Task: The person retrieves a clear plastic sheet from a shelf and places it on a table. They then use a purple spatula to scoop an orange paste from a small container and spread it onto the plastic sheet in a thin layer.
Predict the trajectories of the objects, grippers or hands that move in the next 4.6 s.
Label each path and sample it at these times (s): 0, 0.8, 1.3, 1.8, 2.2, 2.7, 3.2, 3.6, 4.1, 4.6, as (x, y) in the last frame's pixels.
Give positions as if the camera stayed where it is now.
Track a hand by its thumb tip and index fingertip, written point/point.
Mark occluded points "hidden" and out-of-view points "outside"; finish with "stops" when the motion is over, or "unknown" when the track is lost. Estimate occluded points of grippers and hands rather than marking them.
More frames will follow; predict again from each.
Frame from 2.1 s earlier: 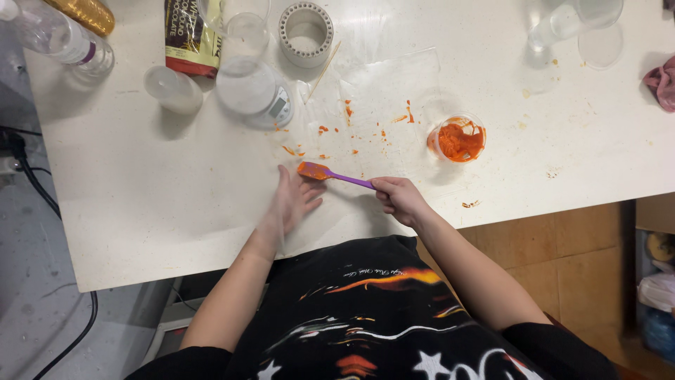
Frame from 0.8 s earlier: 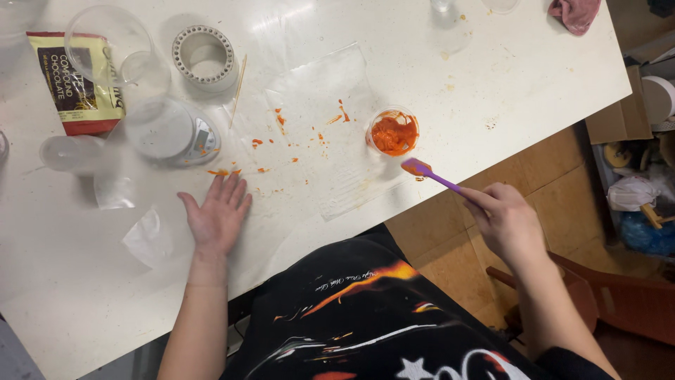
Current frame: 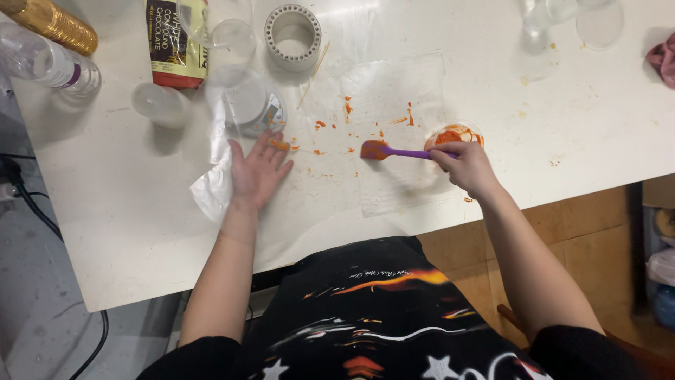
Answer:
purple spatula: (405, 153) (336, 154) (327, 154) (311, 154) (356, 149) (479, 167) (448, 170) (448, 178) (447, 177) (449, 185)
clear plastic sheet: (325, 148) (305, 162) (303, 159) (307, 166) (297, 160) stops
small clear cup of orange paste: (455, 141) (455, 141) (455, 141) (455, 141) (455, 141) (455, 141) (455, 141) (455, 141) (446, 149) (450, 156)
left hand: (229, 137)/(273, 128) (228, 144)/(274, 135) (233, 143)/(276, 138) (237, 146)/(283, 142) (226, 156)/(275, 148) (214, 169)/(261, 157) (169, 231)/(179, 216) (363, 165)/(365, 167) (408, 153)/(403, 175) (409, 156)/(407, 162)
right hand: (433, 155)/(430, 155) (367, 151)/(365, 151) (362, 150)/(355, 151) (346, 144)/(340, 150) (403, 150)/(392, 151) (503, 200)/(505, 189) (454, 206)/(455, 192) (457, 214)/(457, 199) (459, 215)/(455, 198) (464, 220)/(460, 204)

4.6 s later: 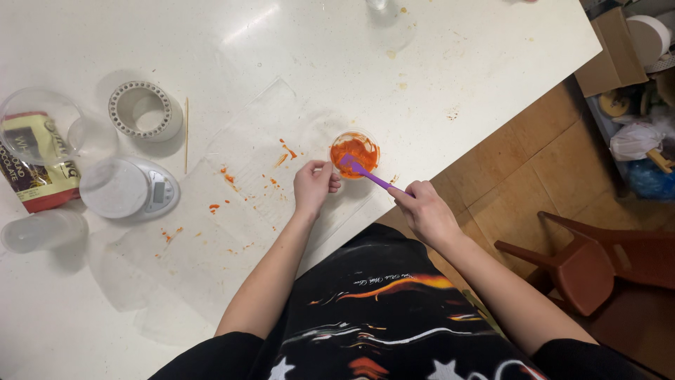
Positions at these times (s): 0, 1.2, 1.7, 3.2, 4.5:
purple spatula: (372, 177) (387, 178) (416, 184) (330, 166) (310, 175)
clear plastic sheet: (221, 216) (221, 216) (221, 216) (241, 207) (243, 208)
left hand: (330, 163)/(331, 169) (330, 161)/(334, 166) (328, 162)/(331, 167) (277, 132)/(286, 119) (286, 129)/(290, 124)
right hand: (399, 205)/(390, 191) (418, 191)/(408, 190) (448, 196)/(441, 195) (342, 188)/(344, 181) (324, 197)/(326, 192)

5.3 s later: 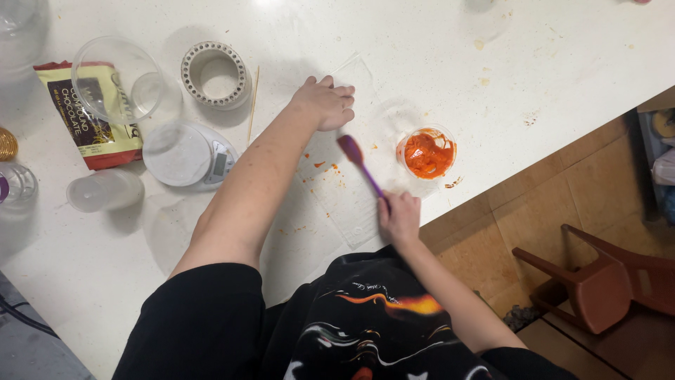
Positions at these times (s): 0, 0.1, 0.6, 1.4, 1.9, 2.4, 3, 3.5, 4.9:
purple spatula: (365, 173) (351, 178) (303, 205) (426, 167) (446, 160) (454, 161) (438, 142) (487, 143) (344, 98)
clear plastic sheet: (287, 188) (288, 189) (298, 183) (285, 213) (285, 213) (285, 213) (285, 213) (285, 213) (294, 201)
left hand: (345, 111)/(348, 102) (345, 111)/(348, 102) (347, 105)/(348, 99) (260, 237)/(265, 222) (389, 158)/(395, 167) (382, 159)/(390, 172) (379, 157)/(388, 170) (379, 160)/(388, 170) (187, 224)/(156, 221)
right hand: (380, 198)/(383, 192) (368, 203)/(371, 196) (327, 225)/(327, 218) (450, 198)/(448, 196) (470, 180)/(472, 171) (495, 174)/(492, 164) (469, 152)/(465, 149) (519, 156)/(514, 149) (367, 81)/(368, 80)

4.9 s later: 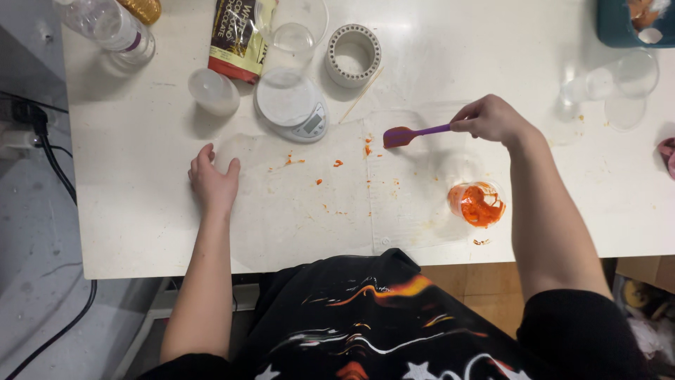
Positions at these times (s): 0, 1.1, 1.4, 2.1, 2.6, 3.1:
purple spatula: (426, 131) (372, 150) (355, 164) (336, 190) (427, 193) (502, 236)
clear plastic sheet: (348, 190) (348, 191) (346, 193) (351, 193) (340, 183) (322, 171)
left hand: (237, 162)/(211, 146) (233, 158)/(287, 171) (249, 160)/(296, 171) (260, 156)/(301, 169) (213, 158)/(257, 157) (201, 164)/(191, 147)
right hand: (454, 127)/(453, 127) (398, 141)/(399, 139) (379, 158)/(380, 155) (364, 191)/(362, 191) (454, 217)/(449, 213) (518, 265)/(519, 256)

